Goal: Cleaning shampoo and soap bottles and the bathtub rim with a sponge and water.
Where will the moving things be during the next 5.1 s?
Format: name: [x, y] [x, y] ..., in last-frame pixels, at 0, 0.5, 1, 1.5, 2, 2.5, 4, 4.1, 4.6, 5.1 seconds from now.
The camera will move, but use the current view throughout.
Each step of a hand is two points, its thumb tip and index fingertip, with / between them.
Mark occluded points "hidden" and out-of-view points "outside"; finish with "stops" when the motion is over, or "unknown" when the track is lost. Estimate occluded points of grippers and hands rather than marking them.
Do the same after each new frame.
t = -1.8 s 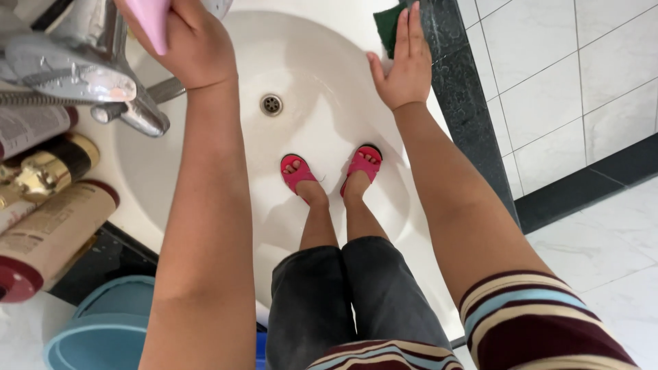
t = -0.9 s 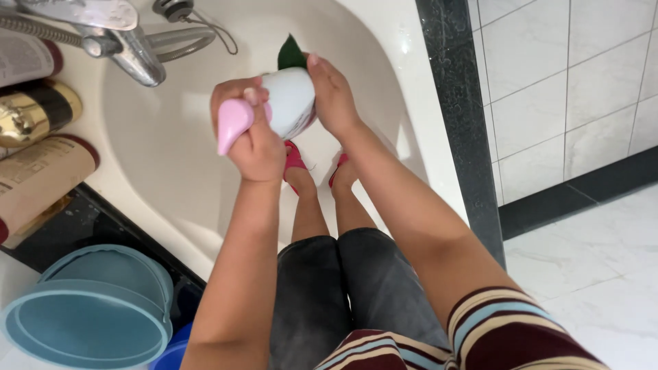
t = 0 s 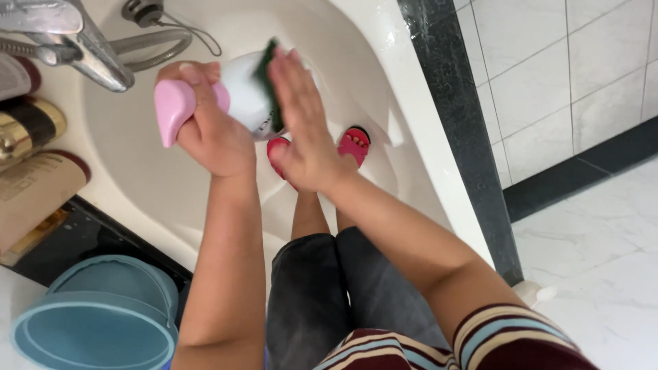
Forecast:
white Dove bottle with pink pump: [247, 95] [259, 103] [272, 109] [255, 111] [293, 109] [262, 142] [265, 93] [272, 81] [275, 104] [267, 100]
dark green scouring pad: [270, 82] [252, 64] [272, 66] [270, 100] [233, 107] [233, 105] [275, 144] [286, 131] [281, 68] [286, 81]
left hand: [199, 68]/[206, 69] [218, 72]/[228, 76] [194, 81]/[207, 86] [213, 89]/[214, 92] [212, 93]/[216, 100] [225, 101]/[225, 107] [193, 91]/[190, 80] [205, 88]/[202, 83] [183, 92]/[204, 99] [169, 92]/[191, 104]
right hand: [270, 142]/[275, 63] [278, 100]/[256, 45] [298, 40]/[267, 75] [262, 179]/[279, 85] [221, 199]/[232, 96] [228, 175]/[238, 89] [268, 191]/[261, 136] [273, 180]/[270, 132] [281, 128]/[285, 70] [297, 111]/[288, 63]

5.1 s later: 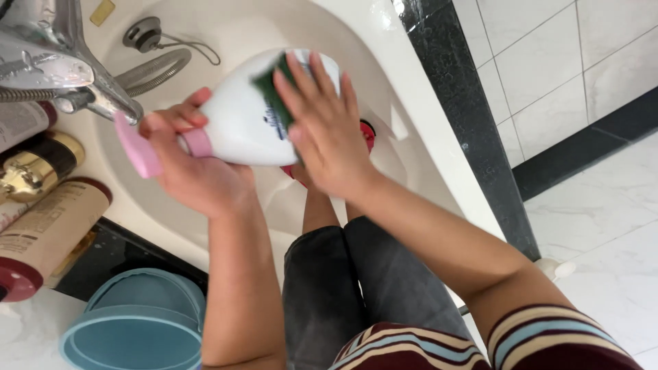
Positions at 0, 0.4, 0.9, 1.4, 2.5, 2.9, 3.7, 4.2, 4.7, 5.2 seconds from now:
white Dove bottle with pink pump: [257, 111] [257, 107] [321, 101] [266, 123] [295, 129] [263, 163] [199, 223] [98, 258] [100, 253] [110, 245]
dark green scouring pad: [276, 89] [290, 82] [231, 110] [311, 63] [241, 139] [293, 112] [272, 173] [261, 185] [263, 182] [266, 177]
left hand: [158, 113]/[181, 122] [154, 114]/[168, 114] [198, 119]/[220, 134] [180, 130]/[194, 139] [206, 123]/[211, 108] [181, 196]/[203, 181] [182, 242]/[164, 234] [100, 280]/[76, 289] [104, 276]/[79, 278] [117, 258]/[56, 302]
right hand: [289, 118]/[275, 70] [297, 112]/[289, 66] [257, 120]/[238, 94] [315, 82]/[305, 54] [242, 186]/[252, 99] [294, 115]/[294, 79] [257, 155]/[278, 167] [244, 175]/[262, 174] [247, 171]/[263, 173] [251, 166]/[267, 169]

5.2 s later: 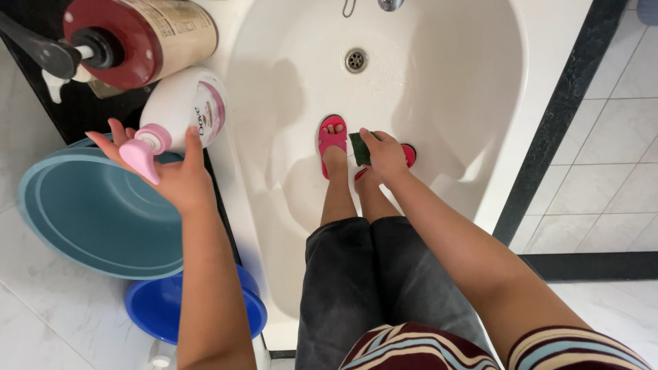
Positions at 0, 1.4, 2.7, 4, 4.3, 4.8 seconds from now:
dark green scouring pad: [361, 148] [513, 94] [426, 98] [443, 59] [464, 70] [546, 77]
small amber bottle with yellow cap: hidden hidden [418, 55] [358, 84] stops
right hand: [362, 130]/[361, 142] [518, 96]/[504, 87] [455, 58]/[421, 58] [434, 55]/[442, 61] [458, 61]/[461, 64] [524, 85]/[542, 77]

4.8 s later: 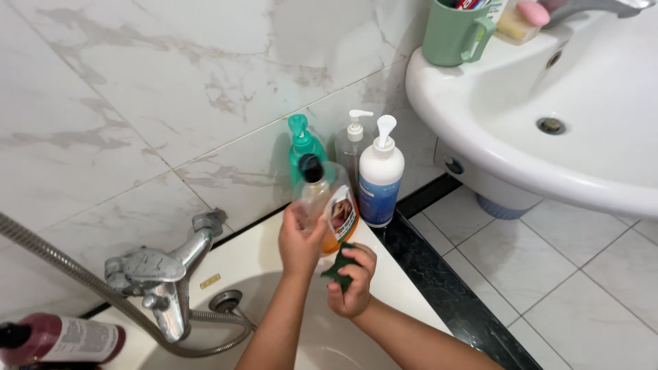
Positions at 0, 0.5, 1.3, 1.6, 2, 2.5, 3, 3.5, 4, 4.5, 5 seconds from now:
dark green scouring pad: [342, 267] [263, 223] [280, 280] [284, 295] [284, 288] [302, 310] [297, 247] [263, 112] [269, 152] [252, 210] [248, 218]
black-capped clear bottle of orange liquid: [329, 209] [284, 284] [239, 305] [245, 355] outside outside outside outside outside stops
teal pump bottle: [303, 152] [303, 152] [303, 152] [303, 152] [303, 152] [303, 152] [303, 152] [267, 161] [255, 191] [251, 280] [250, 302]
left hand: [325, 218]/[306, 205] [263, 283]/[246, 269] [223, 309]/[200, 291] outside/[214, 335] outside outside outside outside [240, 308]/[225, 282] [295, 309]/[229, 255] [289, 336]/[207, 294]
right hand: [330, 285]/[343, 268] [271, 235]/[266, 213] [288, 267]/[276, 268] [282, 278]/[281, 291] [286, 277]/[284, 291] [302, 303]/[301, 307] [292, 245]/[294, 245] [241, 115]/[276, 95] [247, 154]/[252, 140] [238, 217]/[231, 190] [245, 228]/[250, 221]

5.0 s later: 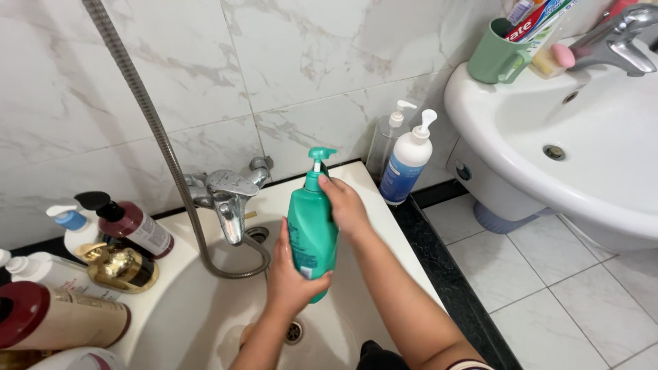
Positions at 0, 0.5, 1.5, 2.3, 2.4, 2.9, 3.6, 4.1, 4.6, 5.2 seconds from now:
dark green scouring pad: [325, 173] [329, 171] [346, 235] [367, 241] [358, 239] [321, 236] [380, 209] [413, 138] [420, 129] [383, 156]
teal pump bottle: [311, 231] [309, 225] [319, 210] [333, 218] [319, 216] [305, 221] [340, 238] [323, 313] [324, 328] [324, 328]
white pump bottle with blue label: [406, 164] [406, 164] [406, 164] [406, 164] [406, 164] [406, 164] [406, 164] [407, 149] [401, 150] [345, 214]
left hand: [327, 270]/[277, 217] [328, 270]/[282, 209] [298, 240]/[306, 203] [317, 224]/[289, 190] [297, 219]/[289, 198] [286, 227]/[281, 205] [333, 260]/[303, 224] [317, 338]/[305, 300] [299, 324]/[294, 292] [354, 242]/[318, 174]
right hand: [325, 177]/[321, 178] [313, 178]/[305, 184] [346, 236]/[324, 235] [367, 240]/[345, 230] [362, 248]/[355, 228] [312, 255]/[315, 217] [387, 199]/[376, 207] [403, 135]/[429, 126] [417, 121]/[425, 115] [378, 131]/[375, 120]

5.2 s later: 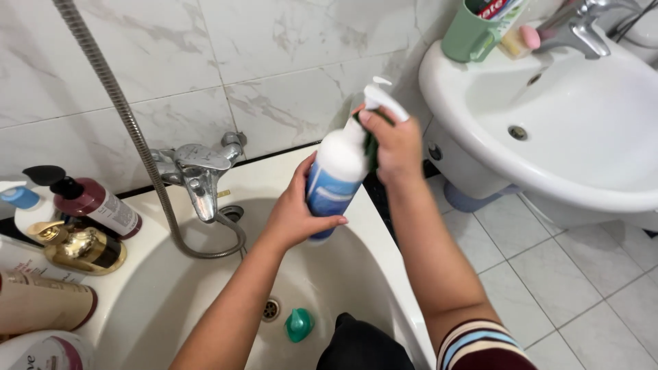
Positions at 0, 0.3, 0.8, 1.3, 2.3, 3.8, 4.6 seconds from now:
dark green scouring pad: [370, 139] [312, 180] [328, 169] [311, 213] [336, 194] [364, 200] hidden
white pump bottle with blue label: [335, 180] [325, 195] [324, 205] [282, 164] [323, 157] [294, 235] [276, 279]
left hand: [342, 223]/[307, 158] [331, 211]/[298, 182] [329, 228]/[303, 188] [284, 188]/[266, 162] [315, 193]/[282, 174] [306, 254]/[275, 228] [288, 296]/[262, 270]
right hand: [365, 114]/[362, 105] [302, 189]/[310, 156] [333, 168]/[327, 149] [311, 209]/[319, 183] [321, 204]/[337, 171] [377, 161]/[369, 184] [366, 86]/[373, 82]

